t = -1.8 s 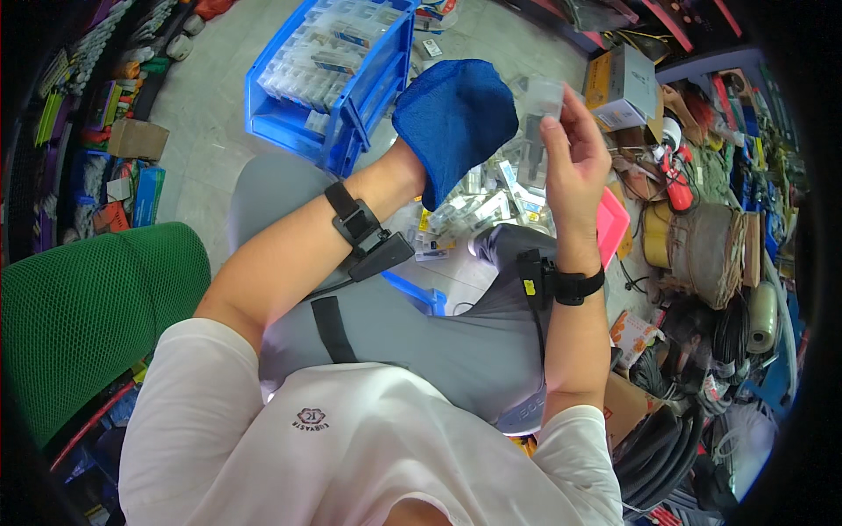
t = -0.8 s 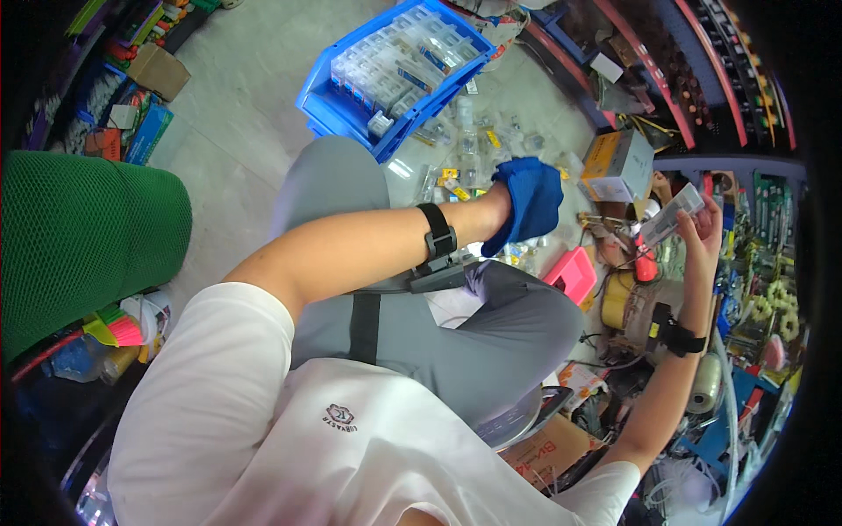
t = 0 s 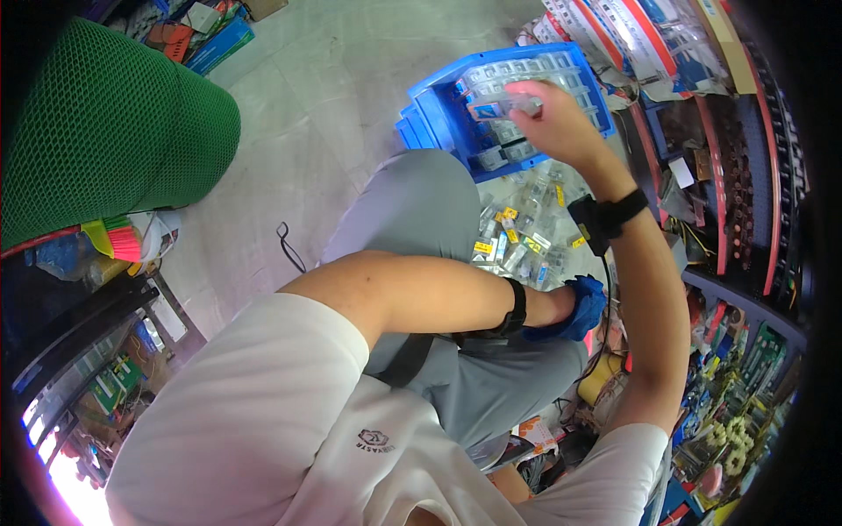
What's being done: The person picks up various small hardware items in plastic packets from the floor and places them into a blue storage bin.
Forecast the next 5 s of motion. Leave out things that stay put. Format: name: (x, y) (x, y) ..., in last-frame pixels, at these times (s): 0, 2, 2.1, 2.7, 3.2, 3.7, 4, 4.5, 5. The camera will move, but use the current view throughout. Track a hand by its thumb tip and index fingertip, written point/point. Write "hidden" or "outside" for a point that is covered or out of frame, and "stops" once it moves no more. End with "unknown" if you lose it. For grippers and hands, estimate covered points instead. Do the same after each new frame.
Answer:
blue cloth: (583, 305) (582, 299) (585, 293) (583, 282) (566, 210) (567, 200) (562, 163) (549, 170) (586, 225)
clear plastic packet with blue label: hidden (592, 102) (654, 148) (626, 369) (578, 247) (573, 252) (582, 220) (607, 238) (611, 242)
left hand: (576, 333)/(572, 329) (581, 313)/(580, 305) (581, 312)/(578, 307) (590, 301)/(588, 293) (573, 196)/(589, 226) (576, 180)/(590, 208) (581, 158)/(585, 178) (580, 137)/(595, 167) (622, 209)/(625, 221)
right hand: (518, 112)/(515, 91) (587, 126)/(602, 108) (642, 171)/(653, 153) (616, 392)/(641, 373) (573, 271)/(592, 237) (568, 272)/(584, 240) (562, 255)/(573, 241) (575, 237)/(587, 230) (598, 270)/(616, 261)

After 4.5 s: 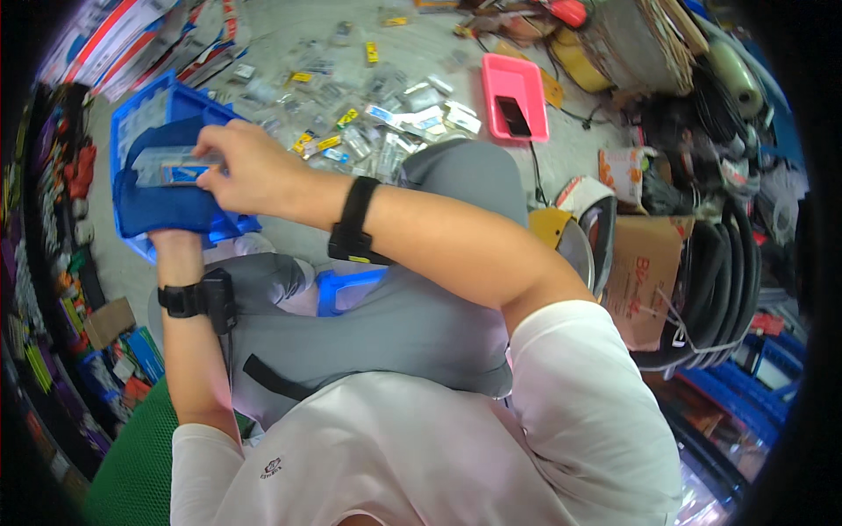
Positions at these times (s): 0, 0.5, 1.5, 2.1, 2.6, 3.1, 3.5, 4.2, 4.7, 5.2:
blue cloth: (164, 197) (190, 170) (202, 166) (253, 160) (304, 120) (369, 78) (370, 92) (382, 92) (378, 94) (392, 105)
clear plastic packet with blue label: (176, 167) (210, 127) (232, 165) (283, 159) outside (146, 245) (170, 199) (183, 208) stops
left hand: (133, 172)/(162, 137) (169, 124)/(193, 103) (198, 126)/(222, 107) (274, 114)/(298, 113) (342, 128)/(341, 136) (387, 92)/(386, 82) (375, 91)/(377, 73) (382, 95)/(386, 81) (381, 98)/(385, 88) (384, 104)/(390, 98)
right hand: (205, 181)/(206, 155) (256, 129)/(241, 105) (214, 143)/(221, 115) (282, 121)/(293, 112) outside (134, 228)/(143, 210) (165, 206)/(164, 193) (198, 206)/(195, 187) (178, 204)/(183, 185) (177, 208)/(184, 191)

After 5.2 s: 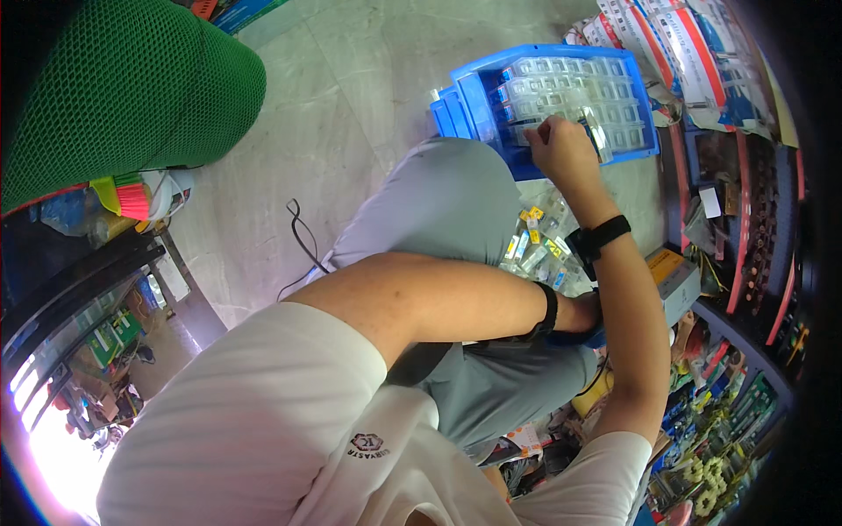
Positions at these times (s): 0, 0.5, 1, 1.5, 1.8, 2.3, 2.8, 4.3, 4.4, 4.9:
blue cloth: (592, 331) (592, 334) (601, 322) (583, 330) (588, 288) (610, 252) (583, 275) (601, 324) (599, 324) (600, 306)
clear plastic packet with blue label: hidden hidden hidden hidden hidden (544, 280) (556, 285) (545, 155) (539, 154) (531, 157)
left hand: (595, 329)/(595, 327) (593, 330)/(592, 329) (591, 333)/(587, 333) (584, 357)/(582, 351) (593, 317)/(590, 315) (587, 286)/(584, 282) (589, 296)/(587, 293) (600, 337)/(599, 336) (599, 335)/(598, 334) (609, 320)/(608, 319)
right hand: (530, 129)/(543, 138) (531, 123)/(544, 134) (642, 167)/(641, 170) (597, 409)/(593, 403) (546, 381)/(546, 378) (530, 303)/(539, 301) (552, 296)/(562, 291) (552, 165)/(554, 144) (546, 163)/(549, 146) (527, 122)/(530, 92)

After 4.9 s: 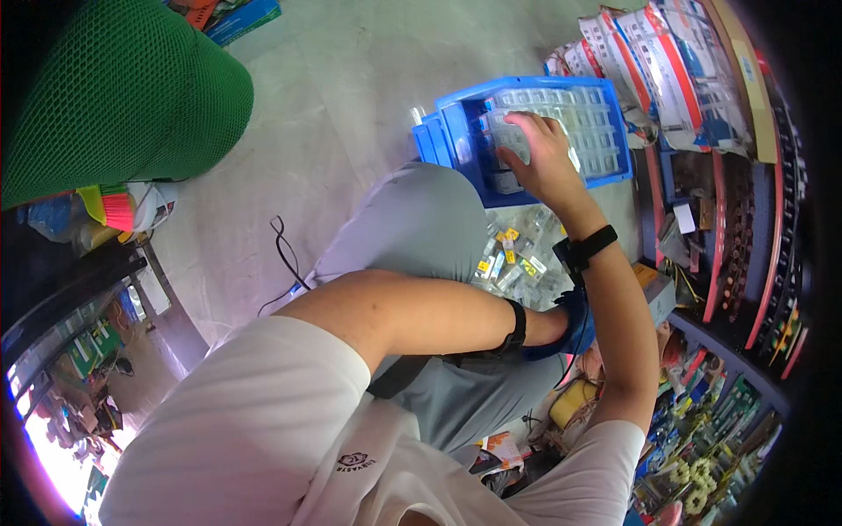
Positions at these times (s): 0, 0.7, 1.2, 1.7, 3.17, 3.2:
clear plastic packet with blue label: (568, 147) (568, 147) (568, 147) (568, 147) (549, 108) (544, 108)
right hand: (508, 151)/(512, 123) (490, 132)/(488, 125) (495, 142)/(491, 129) (517, 175)/(521, 151) (563, 110)/(569, 96) (551, 110)/(559, 96)

